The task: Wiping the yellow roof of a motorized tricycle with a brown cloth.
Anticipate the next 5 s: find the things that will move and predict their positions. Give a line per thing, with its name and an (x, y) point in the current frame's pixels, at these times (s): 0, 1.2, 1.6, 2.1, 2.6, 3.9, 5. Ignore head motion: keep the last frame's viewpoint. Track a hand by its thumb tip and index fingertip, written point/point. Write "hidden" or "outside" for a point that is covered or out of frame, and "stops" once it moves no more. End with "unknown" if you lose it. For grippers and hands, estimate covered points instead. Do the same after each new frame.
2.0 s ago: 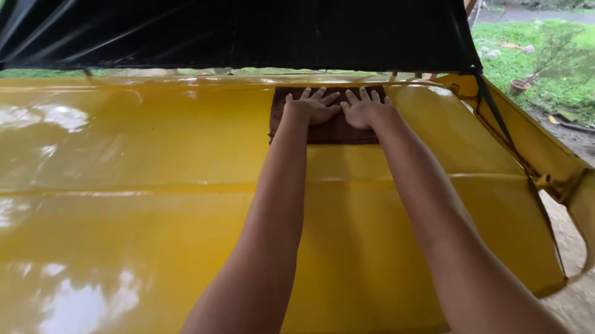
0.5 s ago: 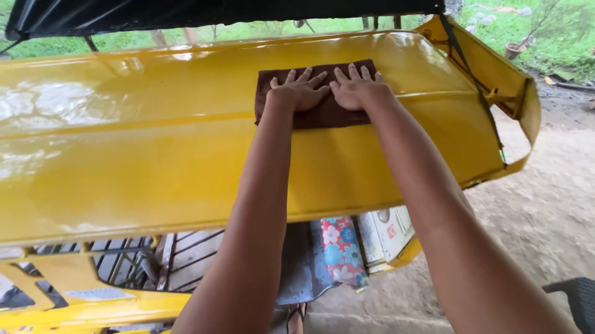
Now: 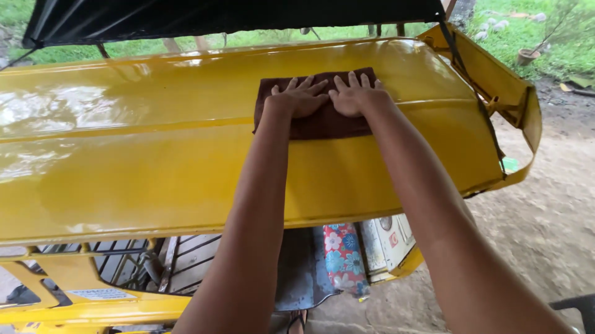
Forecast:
brown cloth: (320, 105) (331, 54) (335, 62) (325, 93) (320, 110) (328, 54) (309, 108)
left hand: (328, 96)/(325, 81) (339, 43)/(336, 28) (344, 56)/(340, 42) (336, 88)/(331, 70) (330, 103)/(324, 86) (335, 46)/(332, 33) (318, 104)/(313, 85)
right hand: (332, 92)/(338, 74) (340, 40)/(349, 25) (347, 52)/(353, 35) (338, 83)/(346, 65) (334, 97)/(340, 79) (336, 40)/(346, 25) (323, 98)/(332, 78)

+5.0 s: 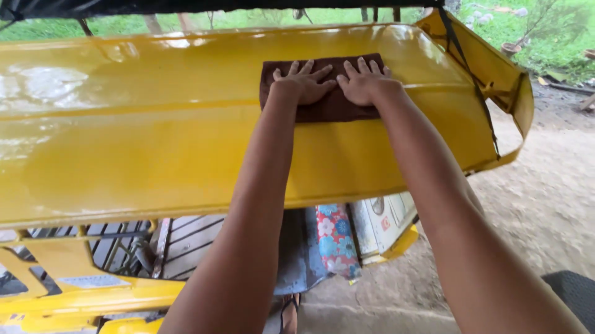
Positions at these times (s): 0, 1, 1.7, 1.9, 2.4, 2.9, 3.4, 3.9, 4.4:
brown cloth: (325, 88) (331, 51) (331, 42) (334, 48) (331, 78) (332, 87) (331, 50) (332, 33) (346, 56)
left hand: (336, 83)/(329, 66) (338, 46)/(334, 31) (338, 35)/(334, 21) (341, 43)/(337, 29) (340, 74)/(334, 55) (338, 84)/(332, 65) (337, 47)/(332, 29) (337, 24)/(334, 8) (354, 52)/(346, 36)
right hand: (340, 78)/(348, 60) (344, 40)/(352, 24) (341, 30)/(351, 15) (345, 38)/(353, 22) (345, 70)/(352, 52) (345, 75)/(351, 57) (346, 41)/(352, 25) (344, 17)/(351, 3) (359, 45)/(366, 28)

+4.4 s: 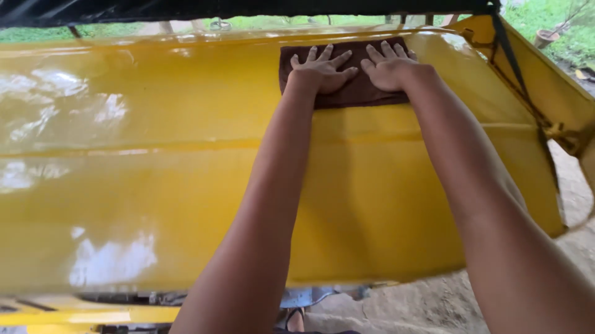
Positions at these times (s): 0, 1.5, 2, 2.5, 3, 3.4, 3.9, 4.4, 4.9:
brown cloth: (348, 73) (387, 124) (385, 87) (376, 56) (382, 55) (394, 88) (398, 113) (402, 99) (387, 60)
left hand: (356, 72)/(348, 51) (392, 116)/(386, 90) (392, 83)/(388, 63) (382, 49)/(379, 31) (387, 50)/(384, 32) (405, 84)/(399, 64) (408, 110)/(401, 85) (414, 94)/(405, 71) (393, 55)/(389, 36)
right hand: (363, 62)/(370, 42) (410, 107)/(417, 81) (402, 75)/(412, 55) (393, 46)/(395, 30) (399, 45)/(402, 28) (416, 76)/(423, 55) (424, 99)/(427, 75) (424, 82)/(429, 60) (406, 48)/(413, 28)

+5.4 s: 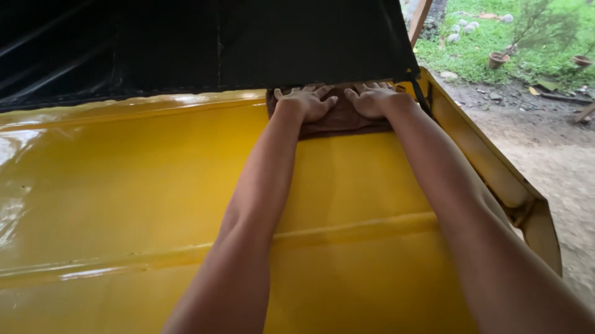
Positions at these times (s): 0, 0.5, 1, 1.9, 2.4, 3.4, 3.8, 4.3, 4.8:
brown cloth: (335, 109) (340, 114) (347, 157) (348, 134) (341, 104) (344, 130) (343, 172) (340, 171) (338, 126)
left hand: (336, 100)/(329, 84) (344, 111)/(337, 91) (355, 154)/(345, 130) (359, 135)/(348, 109) (346, 103)/(339, 82) (353, 132)/(343, 108) (354, 175)/(341, 144) (344, 171)/(337, 144) (340, 126)/(336, 103)
right hand: (346, 91)/(355, 77) (356, 103)/(364, 83) (369, 141)/(373, 118) (370, 122)/(376, 99) (358, 94)/(366, 75) (365, 118)/(371, 97) (369, 158)/(372, 133) (364, 155)/(366, 131) (358, 114)/(362, 92)

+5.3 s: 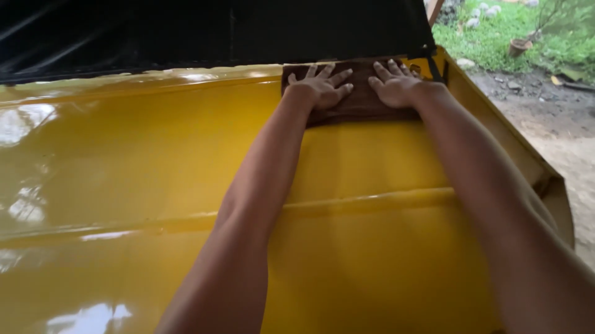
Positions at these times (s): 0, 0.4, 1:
brown cloth: (351, 92) (352, 92) (363, 136)
left hand: (351, 89)/(349, 70) (352, 89)/(349, 70) (367, 136)/(360, 113)
right hand: (371, 82)/(378, 62) (374, 82)/(379, 63) (390, 124)/(392, 102)

